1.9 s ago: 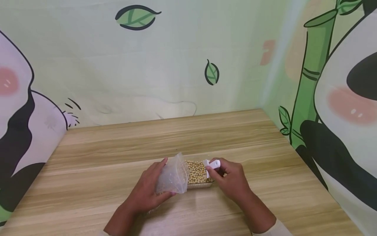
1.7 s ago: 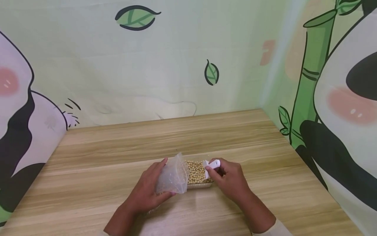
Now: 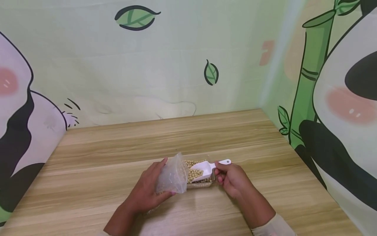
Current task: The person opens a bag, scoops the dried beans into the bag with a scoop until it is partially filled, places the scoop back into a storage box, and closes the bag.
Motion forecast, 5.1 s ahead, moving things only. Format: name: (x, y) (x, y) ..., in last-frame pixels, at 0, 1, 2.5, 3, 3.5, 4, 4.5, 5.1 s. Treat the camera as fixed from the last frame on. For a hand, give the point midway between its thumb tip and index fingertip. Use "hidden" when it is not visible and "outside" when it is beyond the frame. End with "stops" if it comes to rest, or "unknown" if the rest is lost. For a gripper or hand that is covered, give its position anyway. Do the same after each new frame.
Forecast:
white plastic scoop: (208, 168) (209, 161) (203, 163) (206, 160) (216, 157) (210, 163) (208, 165) (209, 166)
right hand: (211, 161) (215, 156) (207, 156) (210, 153) (215, 151) (206, 158) stops

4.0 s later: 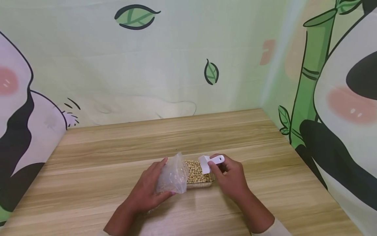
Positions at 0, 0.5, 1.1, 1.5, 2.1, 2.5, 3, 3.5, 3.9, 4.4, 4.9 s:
white plastic scoop: (210, 163) (208, 165) (209, 166) (209, 166) (209, 167) (208, 167) (208, 166) (210, 163) (211, 162) (208, 161) (202, 163)
right hand: (206, 158) (204, 161) (206, 160) (207, 160) (208, 160) (210, 160) (212, 160) (215, 158) (217, 156) (215, 156) (208, 157)

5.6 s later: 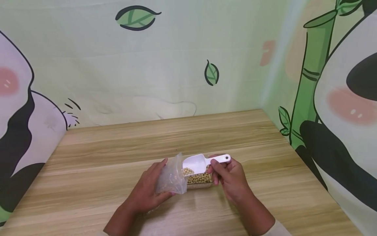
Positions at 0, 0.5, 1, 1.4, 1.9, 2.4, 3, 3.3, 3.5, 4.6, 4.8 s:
white plastic scoop: (202, 163) (207, 160) (216, 159) (210, 164) (208, 166) (209, 166) (209, 167) (209, 167) (209, 168) (209, 164) (209, 163)
right hand: (206, 157) (211, 154) (214, 154) (206, 159) (205, 162) (207, 161) (208, 160) (209, 160) (209, 160) (214, 158) (214, 157)

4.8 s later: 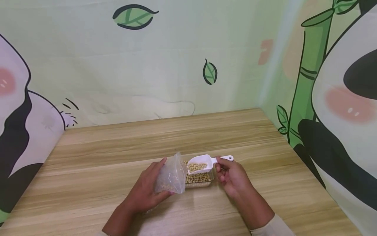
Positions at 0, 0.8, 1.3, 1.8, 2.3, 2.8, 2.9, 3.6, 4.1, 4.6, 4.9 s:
white plastic scoop: (208, 162) (205, 163) (197, 166) (203, 161) (217, 158) (207, 165) stops
right hand: (213, 156) (211, 155) (199, 160) (206, 155) (215, 153) (201, 164) (201, 164) (205, 161) (206, 160) (208, 161) (211, 160)

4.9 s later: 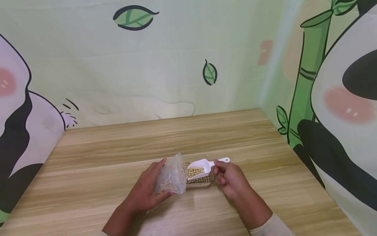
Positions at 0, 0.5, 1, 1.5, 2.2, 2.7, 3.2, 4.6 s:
white plastic scoop: (207, 166) (208, 163) (209, 162) (201, 164) (199, 166) (206, 161) (209, 162) (206, 168)
right hand: (210, 160) (214, 156) (214, 154) (204, 158) (201, 160) (210, 155) (210, 155) (204, 162)

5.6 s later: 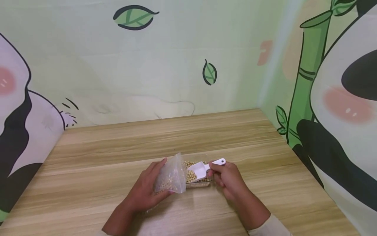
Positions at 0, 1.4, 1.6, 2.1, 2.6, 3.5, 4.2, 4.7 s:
white plastic scoop: (204, 168) (208, 161) (206, 161) (199, 166) (210, 158) (207, 164) stops
right hand: (205, 161) (214, 155) (213, 155) (201, 160) (210, 154) (200, 164) (205, 161) (203, 158)

